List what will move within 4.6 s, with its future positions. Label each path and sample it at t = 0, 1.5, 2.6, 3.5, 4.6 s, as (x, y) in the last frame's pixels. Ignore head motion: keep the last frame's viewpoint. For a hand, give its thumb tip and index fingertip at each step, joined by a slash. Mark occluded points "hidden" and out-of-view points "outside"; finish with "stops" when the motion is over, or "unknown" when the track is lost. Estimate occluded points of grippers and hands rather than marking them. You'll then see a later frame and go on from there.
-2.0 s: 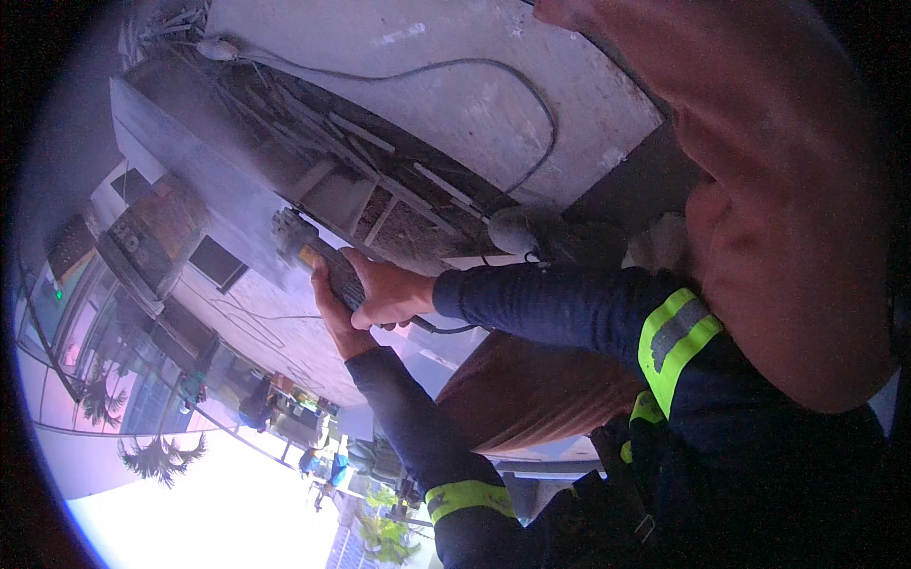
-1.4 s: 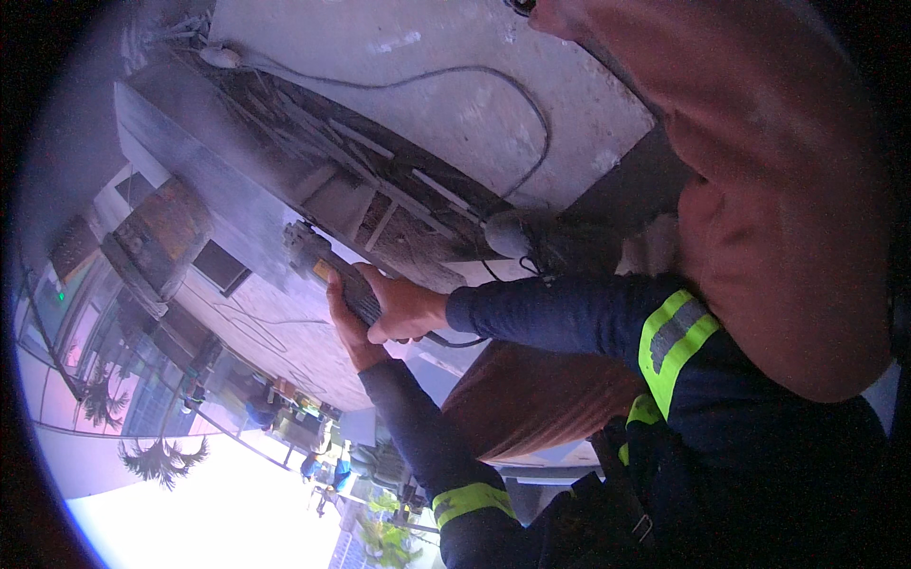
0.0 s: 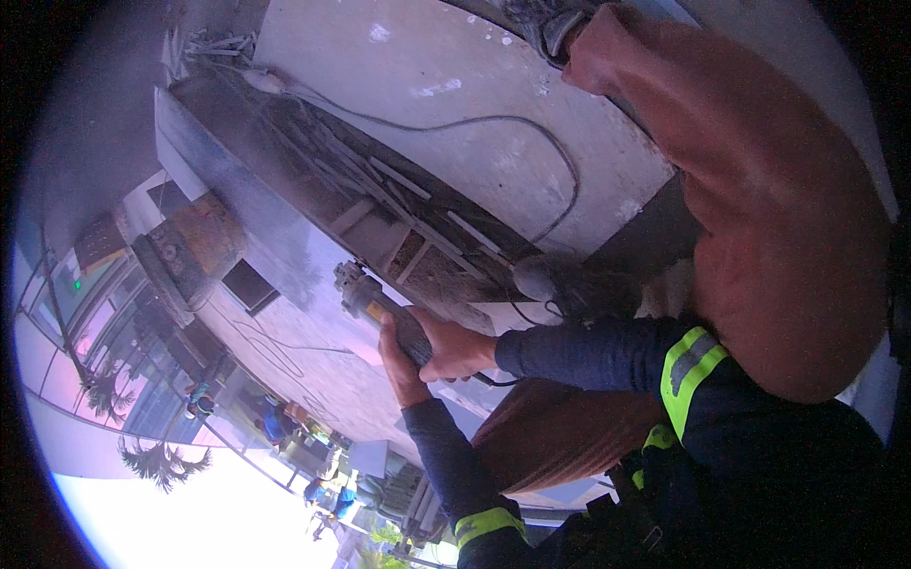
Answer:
grey corded angle grinder with yellow label: (379, 306) (375, 306) (377, 307) (380, 306) (323, 405)
left hand: (379, 318)/(409, 310) (373, 312)/(401, 305) (377, 315)/(406, 311) (379, 313)/(406, 305) (391, 444)/(349, 344)
right hand: (427, 373)/(410, 309) (421, 373)/(408, 310) (424, 376)/(411, 313) (422, 374)/(411, 313) (470, 435)/(414, 384)

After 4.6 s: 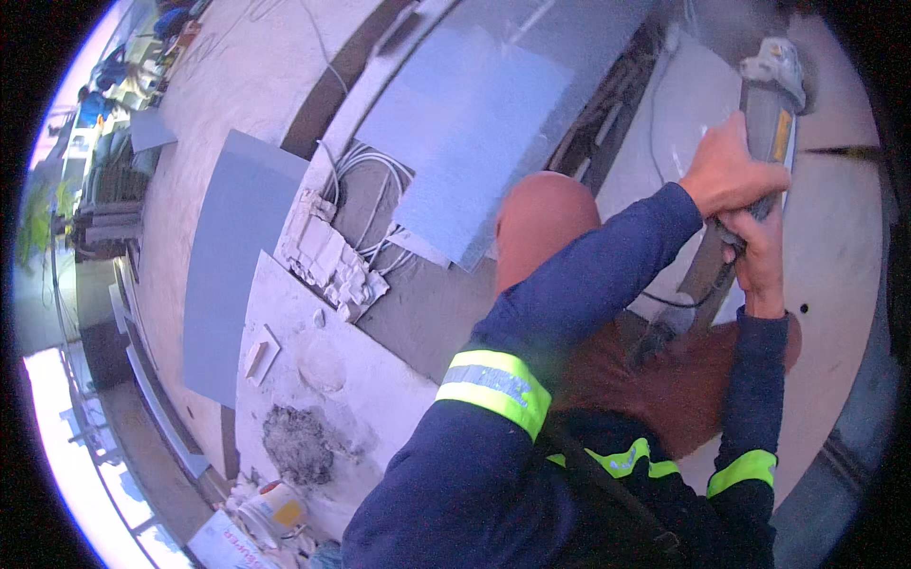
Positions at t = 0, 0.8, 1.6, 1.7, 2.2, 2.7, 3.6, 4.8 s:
grey corded angle grinder with yellow label: (766, 125) (727, 160) (581, 234) (555, 238) (528, 261) (537, 280) (541, 233) (610, 165)
small can covered with beige cloth: (602, 365) (602, 365) (582, 385) (576, 388) (558, 389) (523, 459) (619, 448) hidden
left hand: (790, 184)/(755, 141) (765, 182)/(735, 179) (619, 281)/(599, 264) (595, 286)/(577, 271) (563, 305)/(542, 280) (571, 327)/(548, 299) (582, 291)/(548, 242) (606, 177)/(585, 169)
right hand: (737, 211)/(749, 175) (718, 224)/(731, 180) (608, 389)/(610, 364) (603, 398)/(606, 367) (590, 405)/(594, 383) (552, 471)/(557, 444) (582, 322)/(558, 247) (566, 220)/(602, 189)

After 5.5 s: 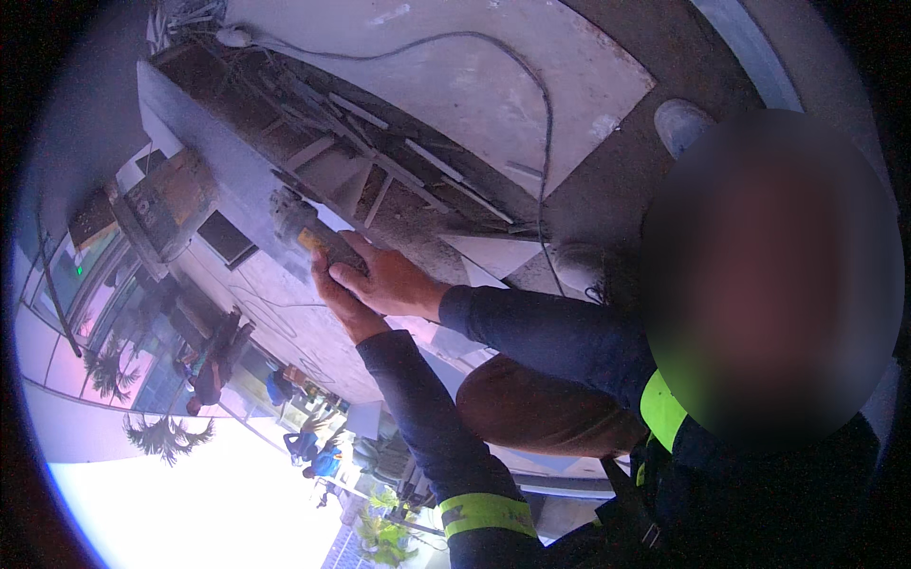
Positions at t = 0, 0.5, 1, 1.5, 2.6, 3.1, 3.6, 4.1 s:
left hand: (307, 260)/(328, 239) (297, 257)/(325, 234) (301, 257)/(320, 236) (298, 251)/(319, 233) (291, 250)/(318, 240) (301, 248)/(329, 237) (304, 251)/(331, 238) (311, 259)/(340, 248)
right hand: (333, 275)/(342, 242) (325, 268)/(338, 237) (324, 272)/(337, 240) (320, 262)/(332, 230) (313, 255)/(320, 246) (321, 262)/(328, 248) (327, 258)/(335, 250) (336, 267)/(342, 259)

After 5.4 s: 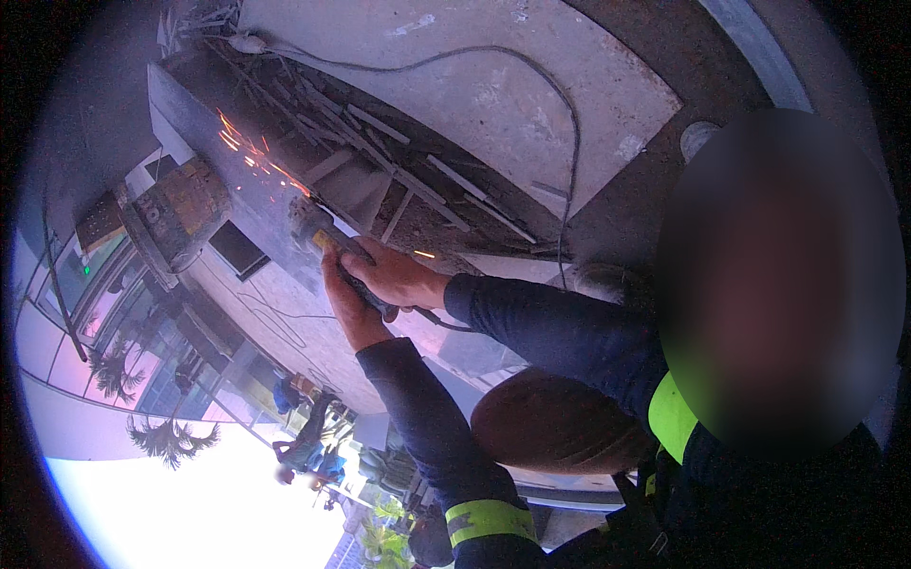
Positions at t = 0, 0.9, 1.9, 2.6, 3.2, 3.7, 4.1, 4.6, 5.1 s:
grey corded angle grinder with yellow label: (330, 240) (337, 243) (342, 242) (349, 256) (342, 250) (348, 255) (356, 258) (347, 254) (345, 260)
left hand: (323, 250)/(355, 245) (330, 255)/(360, 246) (336, 255)/(362, 248) (345, 268)/(371, 259) (338, 258)/(368, 252) (344, 266)/(373, 257) (350, 272)/(375, 261) (340, 266)/(368, 254) (340, 263)/(369, 257)
right hand: (345, 258)/(348, 253) (354, 263)/(358, 258) (358, 264)/(358, 255) (370, 278)/(370, 276) (360, 270)/(363, 263) (370, 277)/(372, 268) (378, 285)/(376, 273) (368, 277)/(368, 266) (365, 273)/(367, 266)

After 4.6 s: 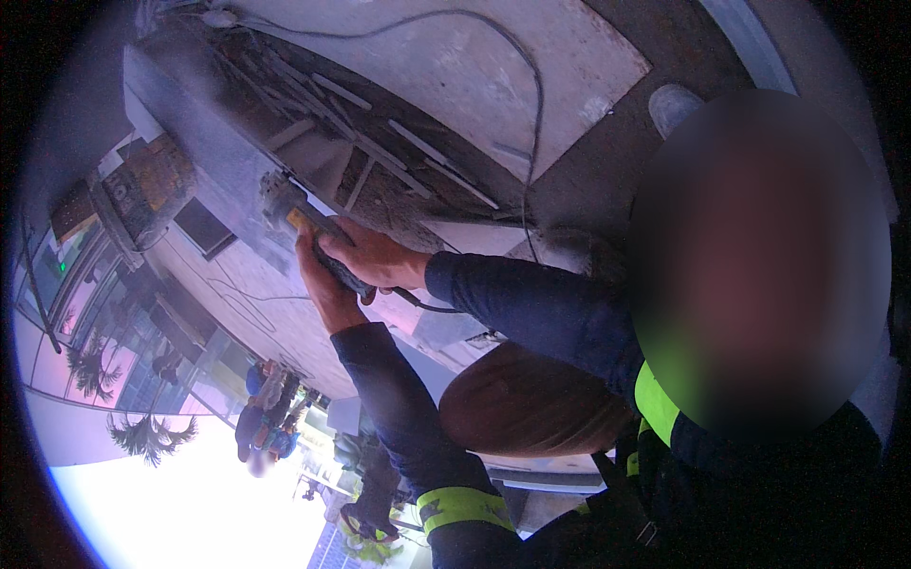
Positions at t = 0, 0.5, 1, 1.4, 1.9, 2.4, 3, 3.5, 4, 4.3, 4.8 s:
grey corded angle grinder with yellow label: (305, 218) (302, 224) (316, 234) (307, 219) (302, 214) (316, 222) (307, 217) (311, 225) (318, 214) (311, 222) (317, 217)

